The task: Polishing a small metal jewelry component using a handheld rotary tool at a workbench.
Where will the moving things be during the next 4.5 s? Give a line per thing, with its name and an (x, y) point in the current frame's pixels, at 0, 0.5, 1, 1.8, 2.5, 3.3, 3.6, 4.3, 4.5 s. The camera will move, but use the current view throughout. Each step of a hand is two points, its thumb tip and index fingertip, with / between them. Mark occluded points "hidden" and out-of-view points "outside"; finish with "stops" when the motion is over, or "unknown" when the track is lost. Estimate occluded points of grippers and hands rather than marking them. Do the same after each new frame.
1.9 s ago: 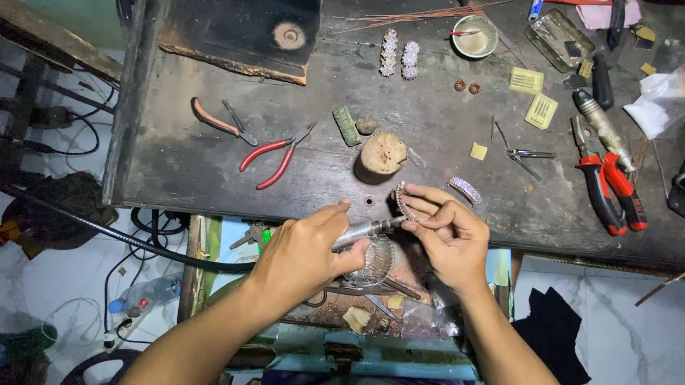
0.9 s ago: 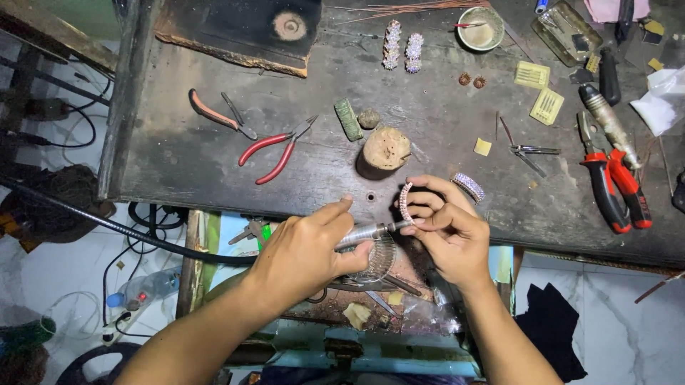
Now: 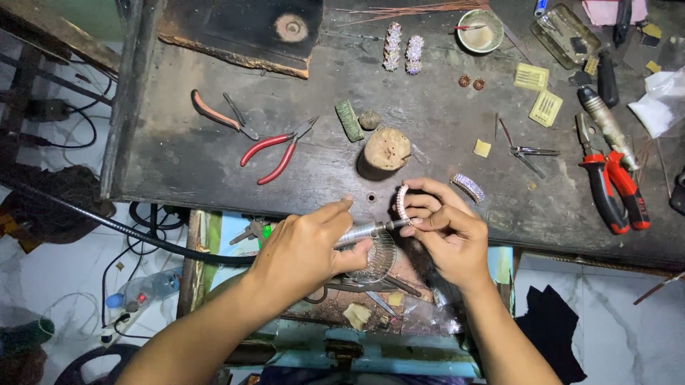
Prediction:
left hand: (366, 250)/(342, 239) (364, 248)/(343, 238) (364, 245)/(343, 236) (364, 244)/(342, 235) (364, 240)/(342, 233) (364, 240)/(344, 232) (364, 231)/(345, 227) (362, 233)/(343, 229) (366, 241)/(345, 232)

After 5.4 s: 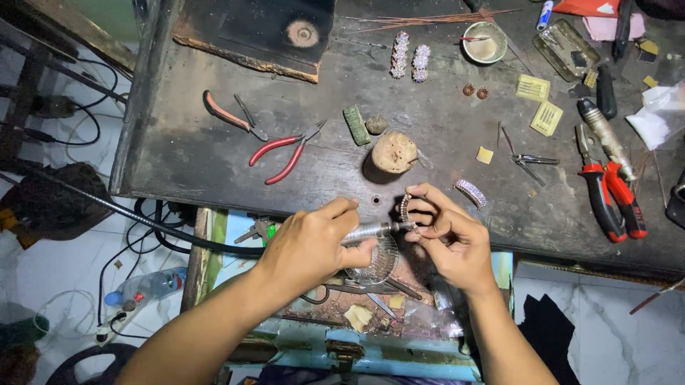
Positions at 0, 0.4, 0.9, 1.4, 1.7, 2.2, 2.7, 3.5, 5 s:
silver rotary tool handpiece with black cable: (364, 232) (361, 228) (364, 234) (361, 227) (359, 223) (356, 221) (353, 216) (354, 213) (356, 237)
curved studded metal jewelry piece: (405, 211) (403, 211) (404, 211) (406, 212) (406, 211) (405, 212) (403, 215) (419, 213) (398, 236)
left hand: (368, 243)/(349, 232) (368, 241)/(350, 232) (368, 247)/(348, 235) (367, 238)/(348, 230) (364, 236)/(347, 229) (363, 232)/(348, 223) (361, 227)/(350, 216) (363, 222)/(349, 214) (367, 244)/(369, 244)
right hand: (407, 233)/(419, 237) (407, 234)/(419, 237) (409, 234)/(421, 237) (409, 234)/(419, 236) (409, 232)/(419, 234) (407, 234)/(416, 236) (411, 234)/(423, 234) (416, 215)/(414, 205) (397, 245)/(405, 233)

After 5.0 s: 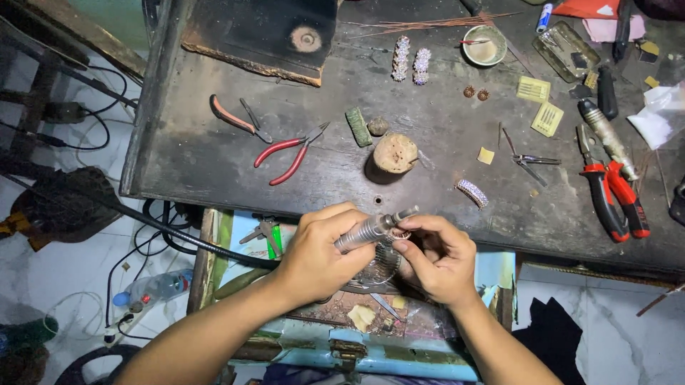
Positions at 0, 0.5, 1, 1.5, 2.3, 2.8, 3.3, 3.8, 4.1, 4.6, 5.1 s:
silver rotary tool handpiece with black cable: (360, 233) (369, 237) (371, 218) (372, 218) (372, 218) (371, 219) (370, 219) (370, 220) (368, 218) (364, 216) (363, 221)
curved studded metal jewelry piece: (400, 233) (404, 235) (421, 199) (417, 201) (417, 201) (415, 202) (416, 203) (417, 202) (416, 203) (416, 209) (414, 211)
left hand: (370, 240)/(372, 239) (371, 237)/(376, 226) (374, 231)/(369, 213) (377, 231)/(371, 216) (377, 230)/(370, 216) (375, 232)/(370, 218) (376, 230)/(369, 217) (375, 231)/(367, 219) (374, 229)/(365, 218) (369, 228)/(364, 213) (367, 231)/(364, 213)
right hand: (400, 242)/(408, 230) (397, 241)/(405, 223) (419, 203)/(430, 207) (416, 208)/(423, 211) (417, 208)/(424, 211) (416, 209)/(423, 212) (417, 208)/(423, 213) (417, 208)/(423, 212) (416, 209)/(422, 212) (412, 212)/(422, 212) (418, 220)/(435, 190)

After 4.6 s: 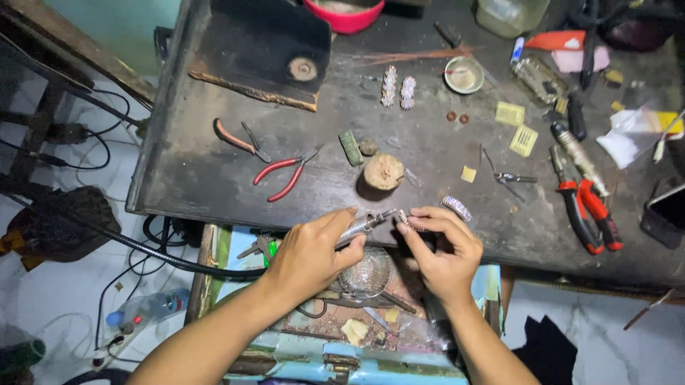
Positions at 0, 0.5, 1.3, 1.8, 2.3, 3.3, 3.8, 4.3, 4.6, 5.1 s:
curved studded metal jewelry piece: (405, 219) (404, 222) (395, 239) (392, 241) stops
left hand: (361, 240)/(356, 225) (358, 242)/(356, 225) (363, 247)/(354, 237) (362, 247)/(351, 241) (360, 245)/(352, 237) (361, 248)/(350, 241) stops
right hand: (401, 222)/(411, 222) (409, 230)/(424, 201) (409, 222)/(415, 217) (406, 224)/(412, 220) (405, 224)/(412, 222) stops

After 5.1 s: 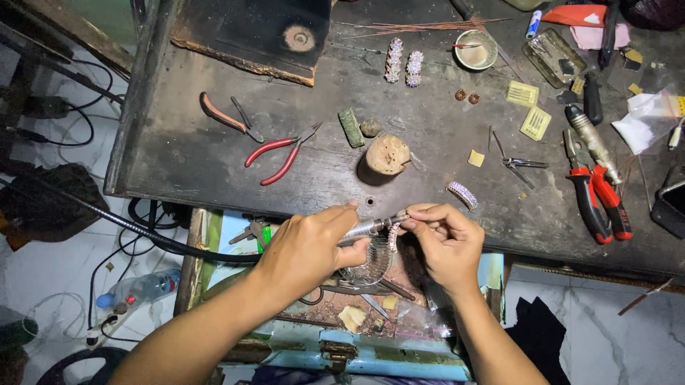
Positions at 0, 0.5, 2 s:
curved studded metal jewelry piece: (393, 234) (393, 235) (403, 202)
left hand: (363, 240)/(351, 235) (364, 240)/(350, 236) (360, 231)/(335, 230)
right hand: (407, 218)/(414, 217) (408, 217)/(415, 217) (416, 217)/(434, 232)

